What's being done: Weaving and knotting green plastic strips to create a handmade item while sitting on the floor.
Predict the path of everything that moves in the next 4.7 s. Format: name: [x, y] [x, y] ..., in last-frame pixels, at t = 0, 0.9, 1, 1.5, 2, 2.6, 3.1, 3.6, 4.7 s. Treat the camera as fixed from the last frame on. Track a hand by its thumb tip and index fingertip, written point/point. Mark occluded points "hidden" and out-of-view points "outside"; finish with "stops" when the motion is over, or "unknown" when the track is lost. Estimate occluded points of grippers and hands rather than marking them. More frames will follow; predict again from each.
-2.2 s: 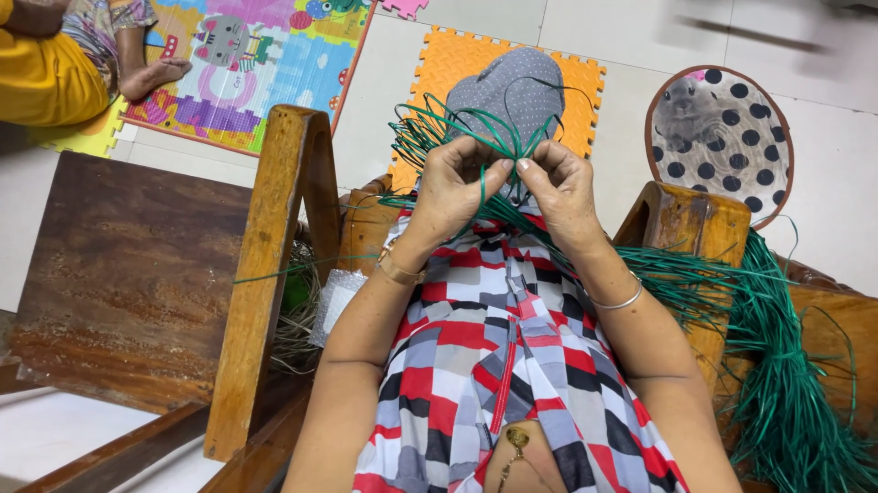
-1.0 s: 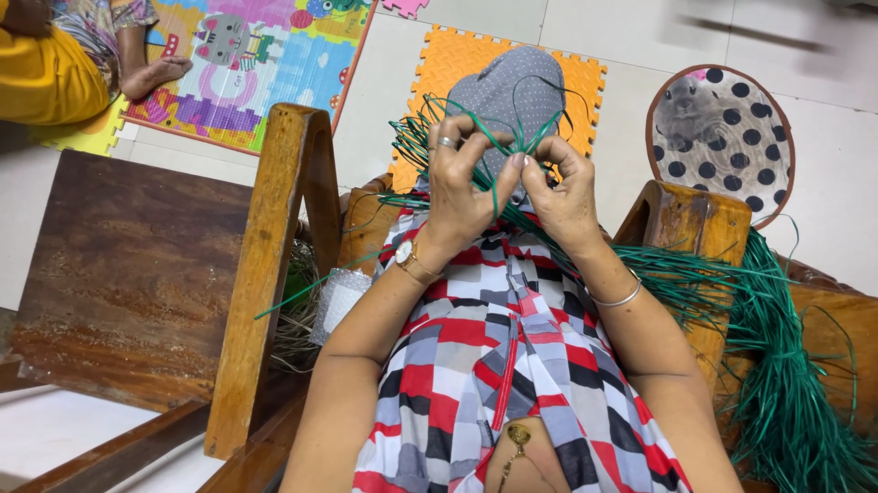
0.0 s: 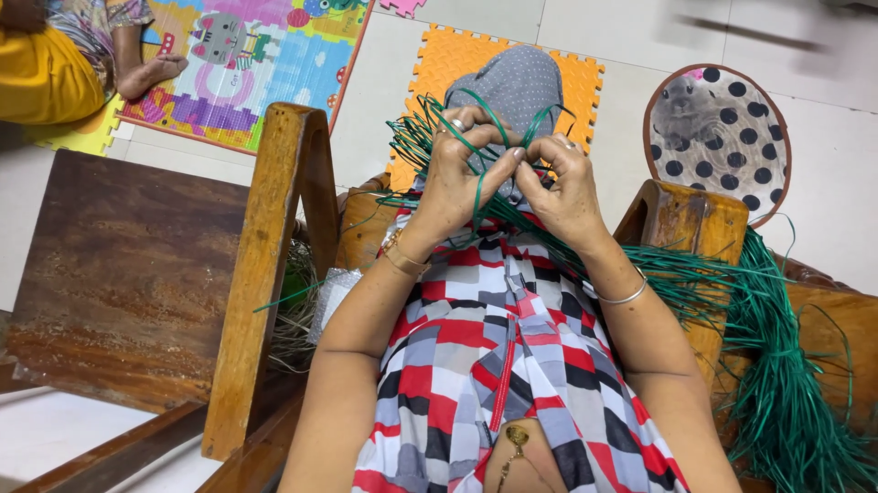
small knotted piece of green plastic strips: [521, 149] [510, 154] [516, 153] [511, 161] [508, 161] [502, 160] [501, 162] [498, 160] [514, 178]
left hand: [520, 151]/[519, 144] [494, 132]/[502, 83] [528, 171]/[525, 107] [523, 200]/[531, 144] [541, 193]/[535, 149] [528, 176]/[518, 152] [521, 169]/[508, 158] [515, 164]/[511, 158] [528, 201]/[523, 196]
right hand: [516, 158]/[519, 172] [517, 164]/[519, 168] [516, 164]/[515, 168] [518, 166]/[512, 150] [519, 167]/[513, 146] [535, 166]/[519, 153] [535, 166]/[527, 158] [534, 174]/[526, 166] [482, 218]/[486, 170]

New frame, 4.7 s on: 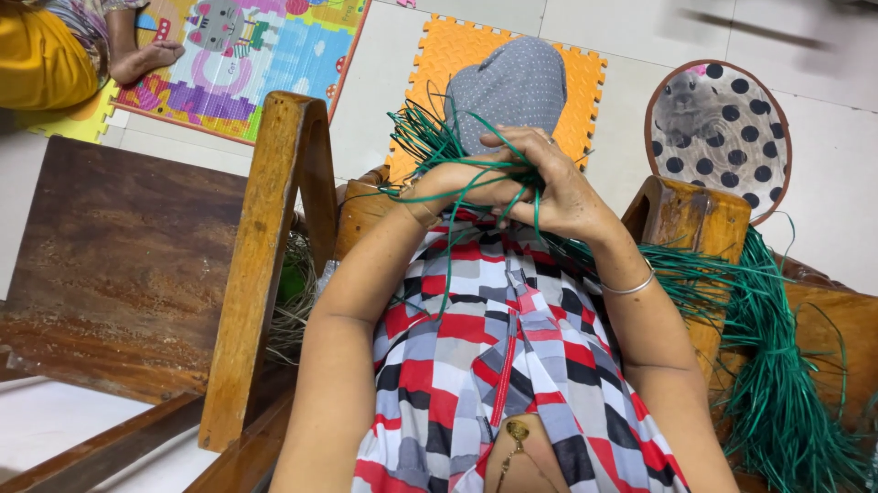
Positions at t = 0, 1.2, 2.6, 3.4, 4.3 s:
small knotted piece of green plastic strips: [521, 173] [533, 149] [526, 160] [498, 159] [433, 56]
left hand: [534, 196]/[529, 190] [524, 164]/[529, 138] [504, 144]/[487, 163] [485, 144]/[498, 148] [374, 14]/[402, 9]

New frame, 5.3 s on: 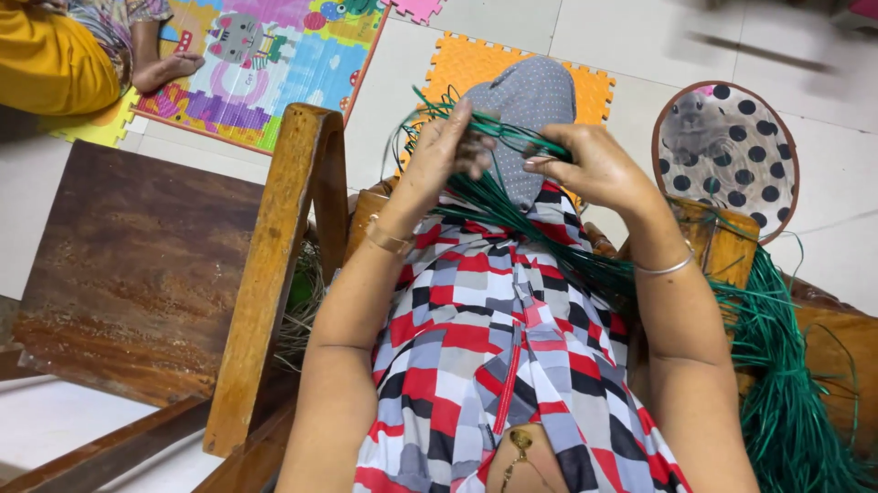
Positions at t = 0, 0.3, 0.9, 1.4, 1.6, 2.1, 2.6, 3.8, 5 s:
small knotted piece of green plastic strips: [497, 131] [507, 144] [507, 140] [510, 151] [504, 155] [488, 166] [434, 241] [521, 175] [483, 154]
slim bundle of green plastic strips: [549, 242] [549, 242] [549, 242] [549, 242] [549, 242] [549, 242] [544, 240] [808, 26] [314, 197]
left hand: [468, 104]/[494, 132] [485, 140]/[483, 149] [506, 150]/[497, 151] [499, 155]/[496, 164] [490, 152]/[490, 136] [473, 173]/[478, 167] [399, 242]/[405, 236] [497, 167]/[517, 156] [344, 187]/[352, 228]
right hand: [530, 167]/[539, 164] [557, 151]/[571, 148] [543, 154]/[548, 140] [545, 147]/[541, 154] [546, 150]/[546, 156] [564, 157]/[589, 168] [547, 229]/[558, 221] [773, 45]/[781, 10] [483, 215]/[477, 217]

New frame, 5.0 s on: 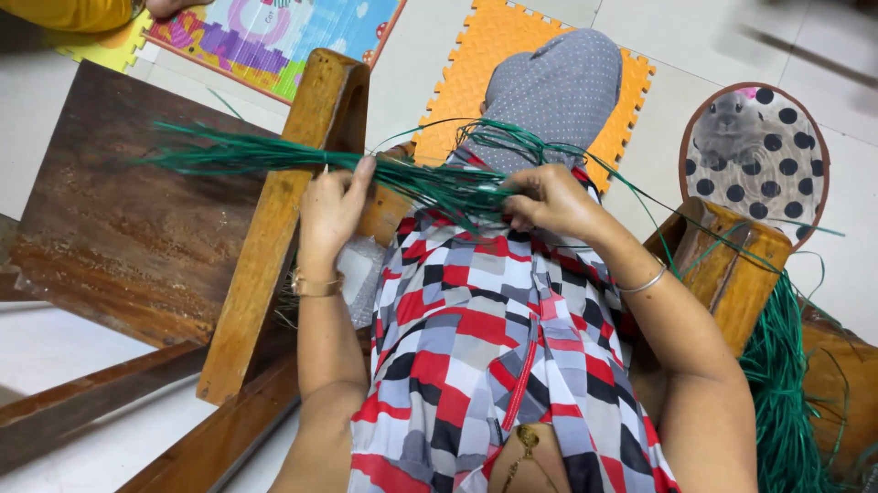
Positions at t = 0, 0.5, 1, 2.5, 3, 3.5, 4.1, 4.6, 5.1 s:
slim bundle of green plastic strips: [336, 163] [333, 161] [330, 160] [312, 180] [291, 206] [363, 194] stops
single long green plastic strip: hidden hidden hidden [572, 129] hidden hidden [601, 152] [613, 88] [640, 96]
left hand: [368, 156]/[369, 200] [480, 182]/[491, 147] [475, 172]/[487, 152] [441, 181]/[459, 164] [429, 208]/[430, 181] [539, 144]/[550, 94] [590, 157]/[614, 135] [417, 148]/[424, 135] [340, 140]/[335, 116]
right hand: [509, 204]/[502, 205] [519, 181]/[517, 159] [517, 177]/[524, 158] [608, 124]/[609, 114] unknown

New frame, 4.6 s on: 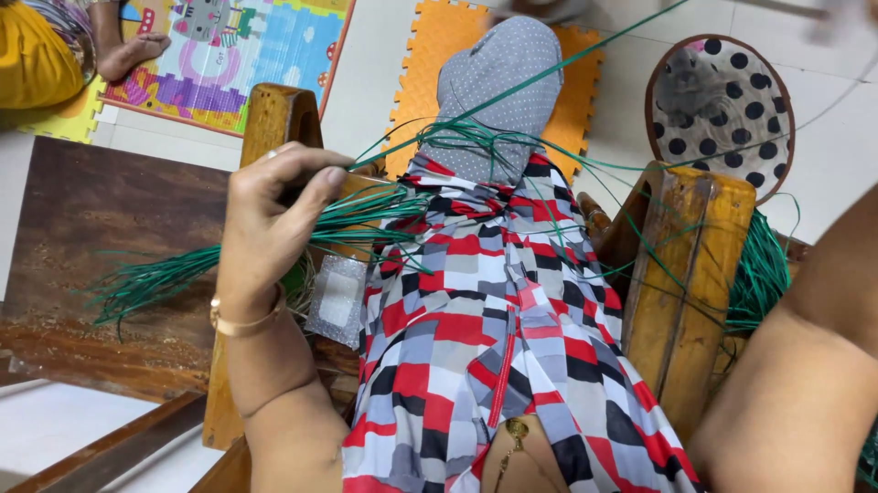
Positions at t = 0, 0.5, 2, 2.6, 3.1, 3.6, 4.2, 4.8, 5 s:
single long green plastic strip: [528, 82] [567, 81] [532, 193] [522, 204] [525, 204] [522, 211] [531, 173] [544, 186] [544, 186]
left hand: [341, 178]/[347, 163] [276, 181]/[266, 160] [476, 126]/[471, 126] [470, 140]/[462, 149] [470, 129]/[469, 133] [471, 141]/[467, 140] stops
right hand: outside/[736, 5] [611, 65]/[598, 54] [497, 140]/[493, 137] [493, 143]/[491, 137] [490, 130]/[488, 127] [490, 129]/[487, 125] [476, 132]/[475, 123] [489, 145]/[486, 144] [494, 143]/[488, 142]

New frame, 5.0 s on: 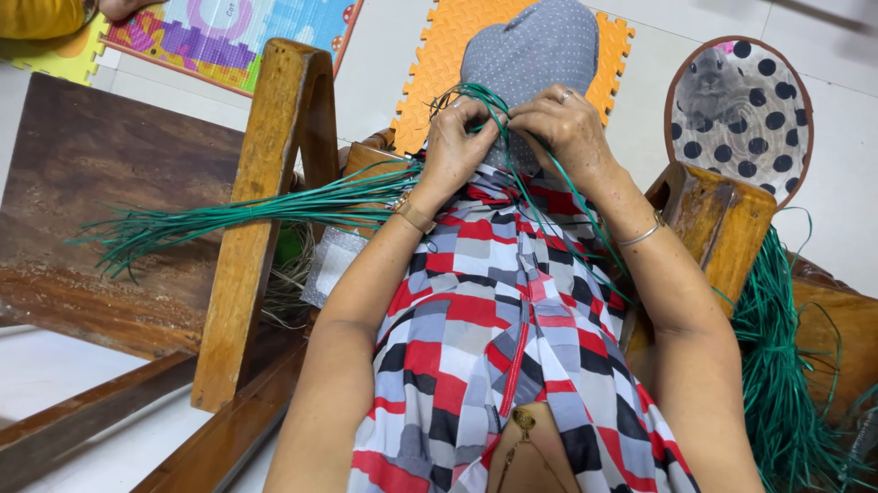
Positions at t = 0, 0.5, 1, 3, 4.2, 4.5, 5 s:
small knotted piece of green plastic strips: [497, 110] [495, 109] [498, 111] [494, 111] [492, 122] [487, 116] [481, 118]
single long green plastic strip: [565, 181] [536, 132] [525, 184] [619, 59] [522, 32] [410, 59] [356, 187]
left hand: [499, 121]/[489, 128] [494, 126]/[488, 126] [495, 124]/[490, 126] [502, 125]/[495, 135] [494, 85]/[484, 84] [381, 29]/outside [239, 128]/[214, 105]
right hand: [520, 130]/[514, 128] [510, 100]/[507, 84] [525, 118]/[525, 116] [851, 69]/[855, 20] [504, 129]/[499, 127] [504, 126]/[497, 124] [499, 122]/[487, 121]

